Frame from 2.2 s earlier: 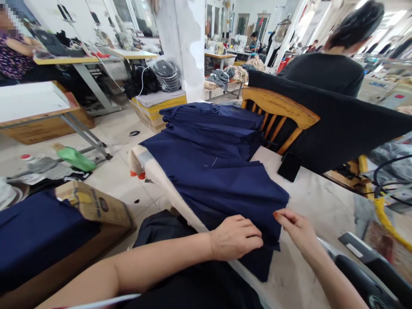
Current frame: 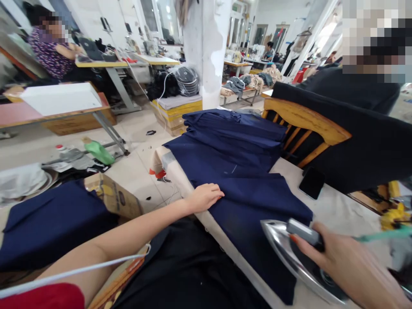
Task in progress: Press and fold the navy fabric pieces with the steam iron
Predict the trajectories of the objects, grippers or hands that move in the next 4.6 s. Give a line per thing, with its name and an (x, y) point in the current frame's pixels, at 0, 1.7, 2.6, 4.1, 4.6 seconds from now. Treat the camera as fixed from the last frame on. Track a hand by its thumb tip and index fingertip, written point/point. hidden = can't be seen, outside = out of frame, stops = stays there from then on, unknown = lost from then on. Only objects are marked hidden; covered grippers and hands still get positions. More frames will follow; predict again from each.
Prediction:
steam iron: (308, 262) outside outside hidden (337, 292)
left hand: (220, 197)/(225, 197) (250, 237)/(256, 239) (271, 270)/(268, 266) (287, 286)/(295, 269) (281, 272)/(286, 261)
right hand: (299, 239)/(315, 246) (350, 301)/(344, 291) (292, 283)/(292, 289) unknown

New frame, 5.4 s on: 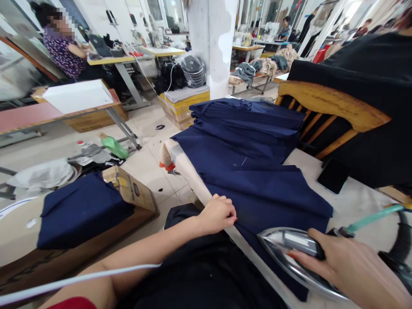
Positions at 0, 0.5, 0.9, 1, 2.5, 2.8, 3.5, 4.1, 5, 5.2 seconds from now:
steam iron: (303, 262) (304, 268) (290, 264) (271, 249) (272, 244) (322, 268) outside outside stops
left hand: (234, 218)/(232, 221) (240, 222)/(235, 222) (239, 222)/(234, 219) (237, 221)/(231, 216) (237, 235)/(243, 229) (235, 230)/(243, 229) (257, 227)/(260, 228) (285, 245)/(293, 239) (302, 284)/(310, 267) (300, 304)/(307, 290)
right hand: (294, 247)/(310, 250) (308, 256)/(320, 253) (283, 248)/(303, 251) (262, 231)/(283, 236) (274, 216)/(284, 221) (319, 235)/(333, 247) (385, 265)/(376, 254) (306, 250)/(317, 258) (337, 215)/(340, 209) (326, 237)/(325, 228)

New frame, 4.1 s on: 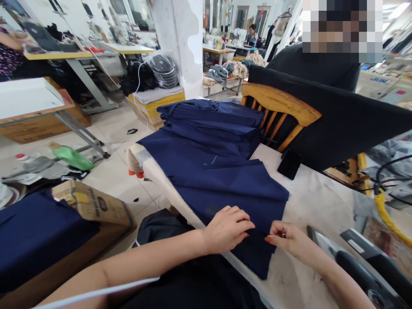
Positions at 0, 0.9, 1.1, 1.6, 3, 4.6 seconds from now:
steam iron: (357, 270) (357, 270) (357, 270) (357, 270) (357, 270) (355, 291)
left hand: (247, 235)/(254, 228) (262, 268)/(268, 250) (257, 287)/(265, 272) (243, 247)/(240, 241) (238, 248)/(240, 243) (263, 263)/(267, 252)
right hand: (266, 236)/(275, 241) (283, 200)/(287, 195) (278, 221)/(279, 213) (271, 251)/(264, 250) (265, 256)/(266, 262) (338, 247)/(362, 267)

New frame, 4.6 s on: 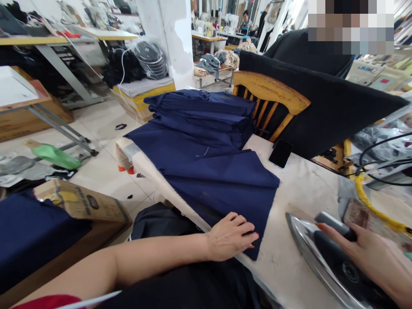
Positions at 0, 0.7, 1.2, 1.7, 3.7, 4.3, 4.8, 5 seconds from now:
steam iron: (335, 262) (278, 241) (243, 228) (196, 212) (324, 247) (339, 247) stops
left hand: (254, 246)/(258, 236) (210, 198)/(213, 200) (198, 208)/(196, 210) (183, 198)/(185, 196) (215, 212)/(215, 211) (238, 218)/(242, 212) (248, 226)/(252, 228) (247, 218)/(255, 217)

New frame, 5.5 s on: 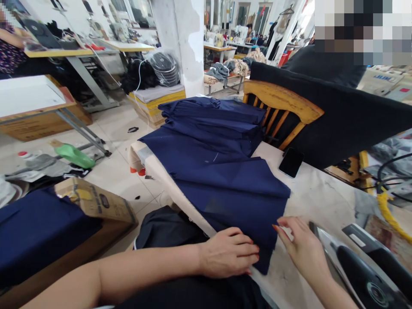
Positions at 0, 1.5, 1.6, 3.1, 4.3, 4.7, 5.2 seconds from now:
steam iron: (360, 273) hidden (268, 239) hidden (357, 287) stops
left hand: (251, 273)/(259, 260) (211, 191)/(217, 187) (198, 192)/(205, 188) (204, 194)/(211, 191) (242, 247)/(242, 247) (243, 253)/(244, 246) (240, 249)/(245, 246)

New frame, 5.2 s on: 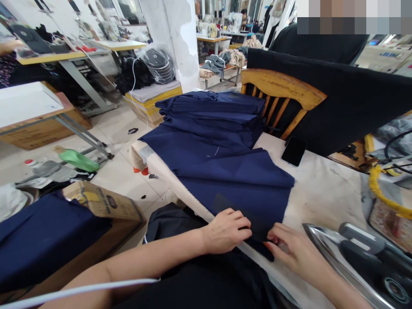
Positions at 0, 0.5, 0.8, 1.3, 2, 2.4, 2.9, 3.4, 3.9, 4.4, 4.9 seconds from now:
steam iron: (362, 266) (362, 266) (362, 266) (362, 266) (311, 251) (288, 243) (257, 227) (228, 218) (228, 218) (227, 218) (260, 223)
navy fabric piece: (232, 186) (231, 184) (230, 183) (231, 183) (231, 184) (231, 188) (230, 188) (225, 182) (223, 179) (222, 176) (226, 182)
left hand: (246, 238)/(251, 235) (257, 221)/(252, 219) (261, 223)/(261, 218) (267, 251)/(274, 232) (272, 250)/(273, 223) (212, 198)/(211, 201) (210, 208)/(209, 211) (191, 191)/(192, 192) (173, 181)/(178, 180) (177, 188)/(182, 187) (210, 218)/(216, 211)
right hand: (271, 242)/(272, 248) (278, 234)/(280, 241) (274, 221)/(284, 232) unknown

